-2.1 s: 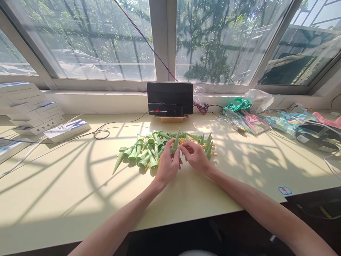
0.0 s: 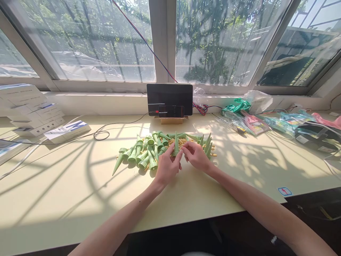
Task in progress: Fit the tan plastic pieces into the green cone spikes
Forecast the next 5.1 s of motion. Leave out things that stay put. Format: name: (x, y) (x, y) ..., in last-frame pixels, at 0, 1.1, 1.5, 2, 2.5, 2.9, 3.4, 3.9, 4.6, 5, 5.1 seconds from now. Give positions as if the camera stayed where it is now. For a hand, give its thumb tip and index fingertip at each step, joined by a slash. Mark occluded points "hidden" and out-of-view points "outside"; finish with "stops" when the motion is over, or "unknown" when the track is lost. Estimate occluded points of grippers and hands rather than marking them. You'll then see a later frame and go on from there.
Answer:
left hand: (183, 151)/(177, 142) (183, 152)/(178, 141) (184, 150)/(178, 141) (184, 153)/(178, 140) (184, 151)/(176, 140) (183, 152)/(179, 140) (181, 148)/(179, 138) (181, 149)/(179, 141) (184, 151)/(184, 146) stops
right hand: (181, 148)/(183, 153) (180, 147)/(184, 153) (181, 148)/(184, 153) (180, 147)/(184, 153) (181, 148)/(184, 153) (180, 148)/(184, 153) (181, 145)/(185, 152) (181, 143)/(188, 155) (184, 149)/(192, 157) stops

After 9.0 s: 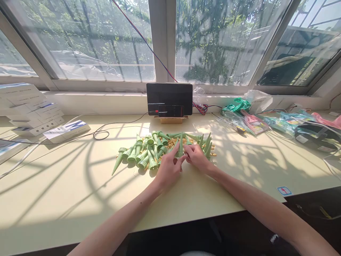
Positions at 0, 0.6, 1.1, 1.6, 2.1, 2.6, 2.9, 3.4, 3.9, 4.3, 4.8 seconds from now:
left hand: (186, 156)/(183, 143) (186, 156)/(183, 144) (187, 156)/(184, 147) (186, 156)/(181, 142) (186, 156)/(181, 143) (187, 155)/(184, 147) (186, 156)/(181, 143) (186, 156)/(181, 143) (187, 156)/(184, 145) (187, 157)/(184, 144) (181, 149)/(184, 145)

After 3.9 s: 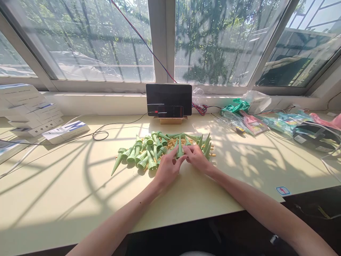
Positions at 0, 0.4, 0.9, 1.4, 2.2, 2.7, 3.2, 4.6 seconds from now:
left hand: (186, 157)/(183, 146) (186, 157)/(183, 144) (180, 150)/(183, 146) (179, 146)/(177, 157) (182, 147)/(180, 157) (182, 147)/(179, 157) (179, 146)/(177, 158) (181, 157)/(179, 165)
right hand: (182, 146)/(190, 156) (182, 145)/(190, 156) (181, 145)/(187, 157) (179, 153)/(187, 159) (178, 157)/(186, 162) (178, 157)/(187, 162) (178, 154)/(188, 160) (184, 145)/(185, 149)

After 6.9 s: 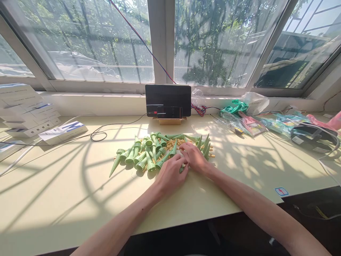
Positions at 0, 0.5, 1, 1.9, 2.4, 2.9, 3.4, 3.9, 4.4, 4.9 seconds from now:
green cone spike: (182, 168) (182, 167) (181, 166) (181, 163) (179, 160) (175, 150) (170, 144) (170, 145) (167, 142) (164, 143)
left hand: (186, 165)/(185, 171) (187, 167)/(185, 172) (186, 166)/(184, 172) (185, 166)/(184, 169) (182, 161)/(184, 162) (178, 152)/(177, 148) (173, 148)/(169, 144) (174, 150)/(169, 144) (174, 148)/(170, 142) (176, 145)/(168, 145)
right hand: (182, 150)/(179, 152) (182, 150)/(178, 152) (182, 150)/(178, 150) (182, 147)/(179, 148) (185, 143)/(181, 144) (186, 142)/(182, 144) (184, 143)/(181, 146) (185, 143)/(181, 144) (181, 145)/(181, 145) (181, 146)/(179, 143)

